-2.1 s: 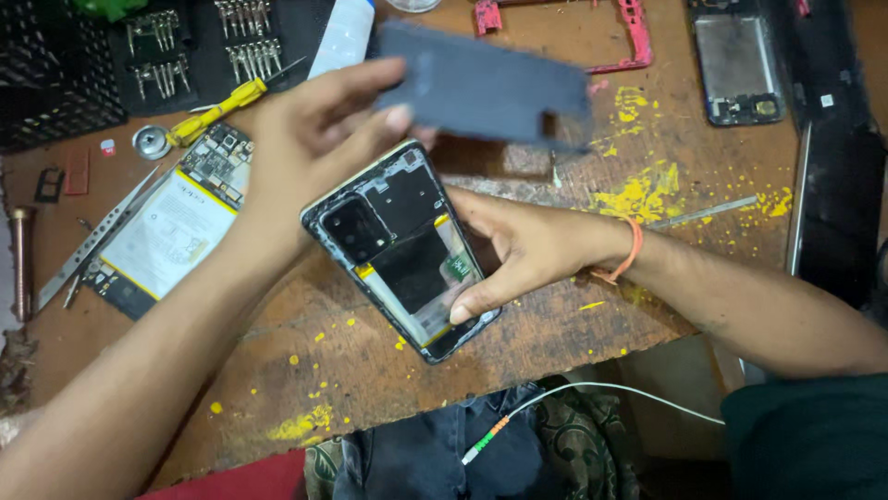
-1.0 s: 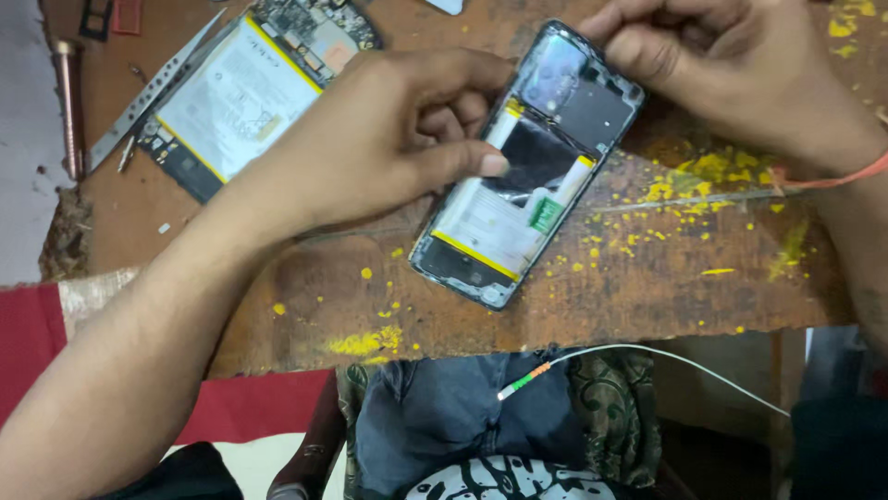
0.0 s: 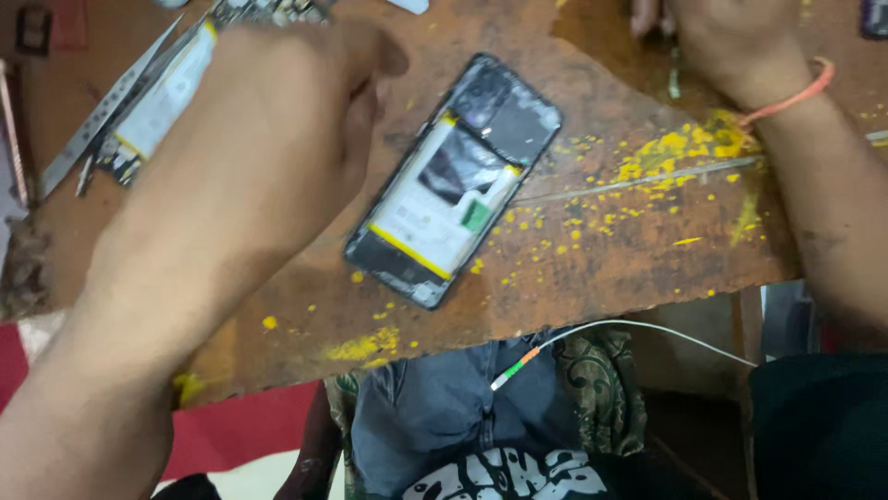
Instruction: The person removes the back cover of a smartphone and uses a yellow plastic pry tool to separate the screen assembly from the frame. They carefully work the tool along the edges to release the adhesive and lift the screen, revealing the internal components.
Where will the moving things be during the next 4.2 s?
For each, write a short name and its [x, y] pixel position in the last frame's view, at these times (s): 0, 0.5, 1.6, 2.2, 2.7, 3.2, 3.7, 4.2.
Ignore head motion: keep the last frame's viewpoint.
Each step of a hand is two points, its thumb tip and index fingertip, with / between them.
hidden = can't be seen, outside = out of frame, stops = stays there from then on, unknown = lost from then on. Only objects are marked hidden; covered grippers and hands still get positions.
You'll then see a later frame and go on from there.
opened smartphone with green battery tab: [454, 181] [454, 181] [464, 172] [487, 171] [511, 158] [533, 142] [510, 162] [523, 153]
left hand: [368, 93]/[401, 61] [271, 188]/[313, 132] [387, 133]/[414, 95] [464, 164]/[465, 142] [468, 155]/[462, 138] [479, 156]/[495, 89] [471, 121]/[466, 88] [480, 128]/[474, 109]
right hand: outside/[651, 25] [726, 13]/[693, 44] [557, 180]/[510, 69] [568, 206]/[542, 97] [564, 186]/[533, 96] [562, 181]/[524, 109] [555, 188]/[520, 117] [558, 182]/[514, 105]

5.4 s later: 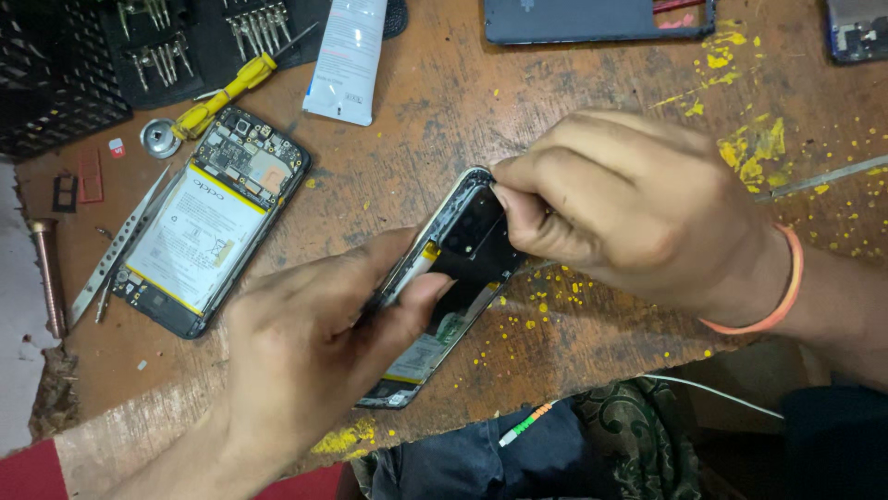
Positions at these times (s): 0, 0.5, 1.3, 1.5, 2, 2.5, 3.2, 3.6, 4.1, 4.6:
opened smartphone with green battery tab: [444, 289] [441, 290] [436, 309] [431, 320] [436, 346] [429, 342] [430, 345] [433, 345] stops
left hand: [434, 290]/[408, 237] [436, 288]/[410, 238] [430, 301]/[408, 252] [434, 306]/[417, 259] [443, 336]/[437, 285] [434, 322]/[428, 279] [434, 320]/[426, 281] stops
right hand: [492, 211]/[520, 179] [491, 213]/[528, 197] [554, 161]/[563, 144] [537, 175]/[529, 148] [520, 261]/[488, 235] [518, 262]/[488, 232] [506, 261]/[483, 234] [502, 255]/[479, 231] [509, 258]/[484, 231] [521, 249]/[487, 217]

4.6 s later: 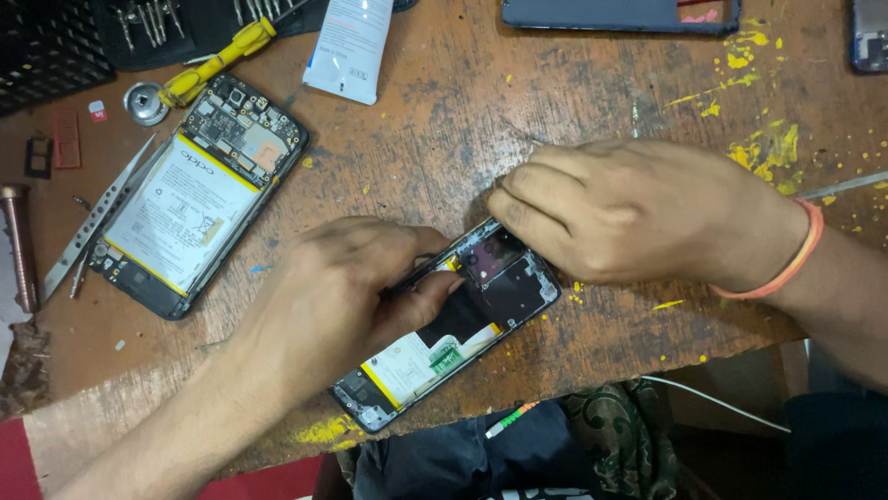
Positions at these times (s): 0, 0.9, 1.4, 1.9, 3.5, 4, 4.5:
opened smartphone with green battery tab: [445, 324] [447, 300] [433, 303] [433, 303] [423, 303] [427, 286] [476, 199]
yellow screwdriver: [221, 61] [221, 61] hidden hidden hidden hidden [330, 166]
left hand: [447, 292]/[438, 255] [424, 241]/[410, 231] outside [25, 408]/outside unknown
right hand: [540, 227]/[508, 192] [534, 137]/[528, 106] [543, 96]/[548, 93] [506, 133]/[497, 77] [528, 313]/[416, 222] [533, 290]/[428, 204] [567, 210]/[489, 96]

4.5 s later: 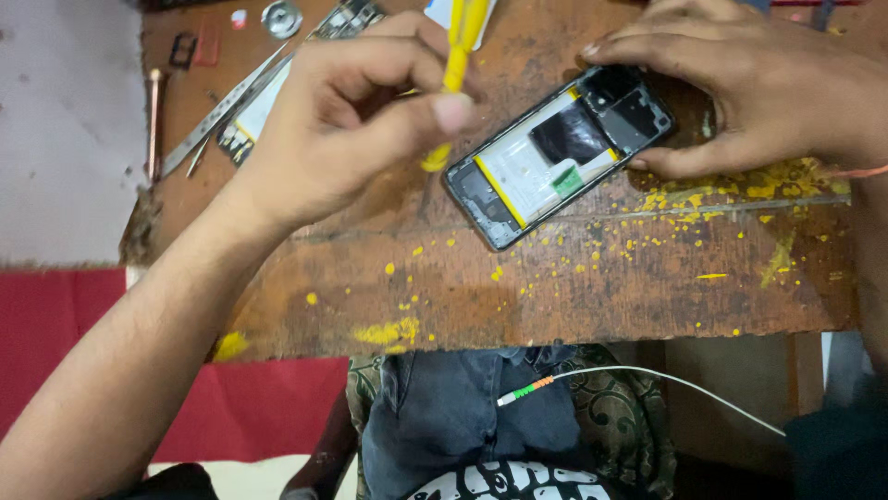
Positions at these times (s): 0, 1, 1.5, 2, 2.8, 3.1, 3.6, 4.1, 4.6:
opened smartphone with green battery tab: [558, 153] [565, 164] [549, 153] [548, 139] [536, 152] [544, 145] [550, 142] [551, 143] [556, 151]
yellow screwdriver: [454, 76] [512, 148] [506, 166] [513, 173] [524, 185] hidden hidden hidden hidden
left hand: [458, 109]/[471, 93] [483, 177]/[537, 101] [493, 187]/[547, 132] [510, 226]/[575, 187] [544, 224]/[546, 147] [521, 229]/[545, 146] [523, 210]/[536, 136] [525, 218]/[528, 131] [514, 183]/[526, 111]
right hand: [642, 176]/[597, 53] [599, 212]/[546, 84] [592, 212]/[539, 87] [592, 195]/[530, 80] [584, 218]/[539, 80] [584, 212]/[532, 80] [584, 209]/[533, 82] stops

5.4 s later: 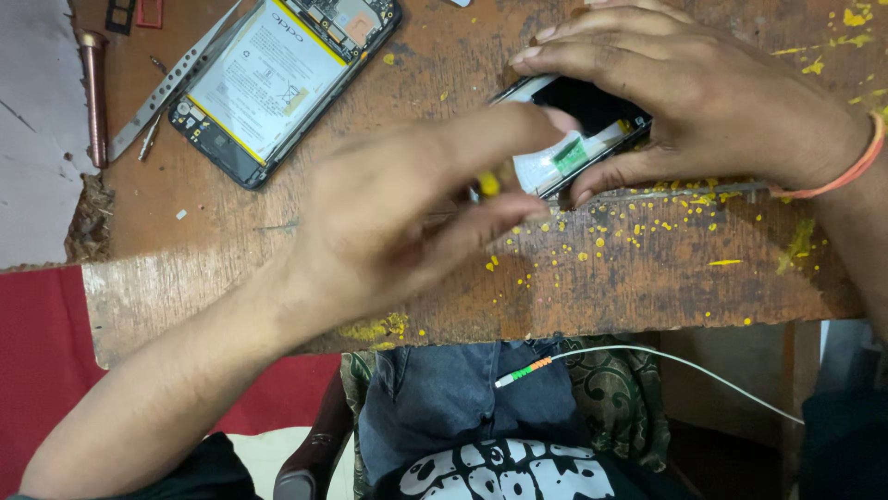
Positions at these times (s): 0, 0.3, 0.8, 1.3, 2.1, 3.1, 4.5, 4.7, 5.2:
yellow screwdriver: [487, 185] [377, 71] [371, 58] [415, 62] [412, 41] [418, 44] [455, 95] [442, 103] [432, 107]
left hand: [527, 208]/[520, 134] [423, 100]/[355, 8] [411, 70]/outside [445, 106]/[406, 20] [416, 78]/[377, 12] [448, 90]/[390, 1] [440, 151]/[430, 70] [440, 148]/[416, 57] [439, 129]/[411, 33]

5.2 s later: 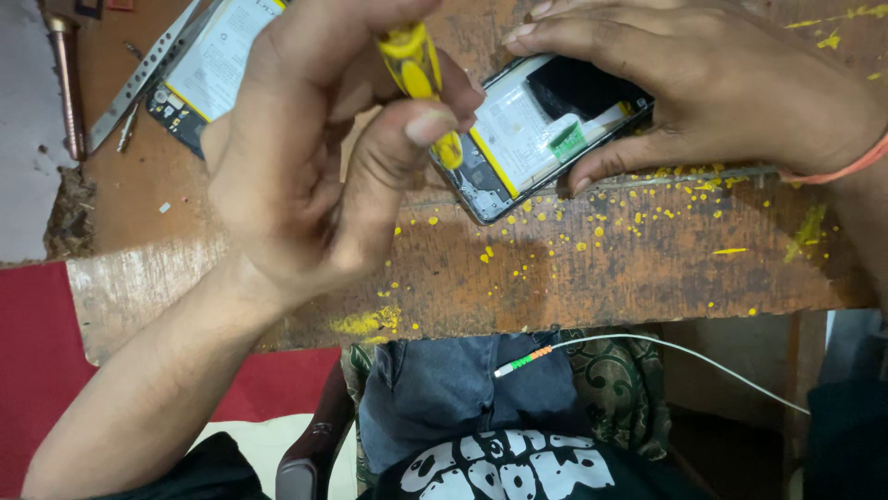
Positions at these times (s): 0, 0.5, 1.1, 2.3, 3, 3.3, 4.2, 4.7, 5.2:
yellow screwdriver: [422, 86] [379, 77] [448, 112] [442, 93] [443, 119] [439, 119] [427, 117] [471, 127] [482, 169]
left hand: [429, 110]/[395, 1] [344, 85]/outside [457, 151]/[421, 48] [481, 147]/[457, 21] [482, 168]/[464, 54] [471, 179]/[478, 85] [477, 164]/[486, 71] [453, 160]/[453, 70] [483, 196]/[486, 129]

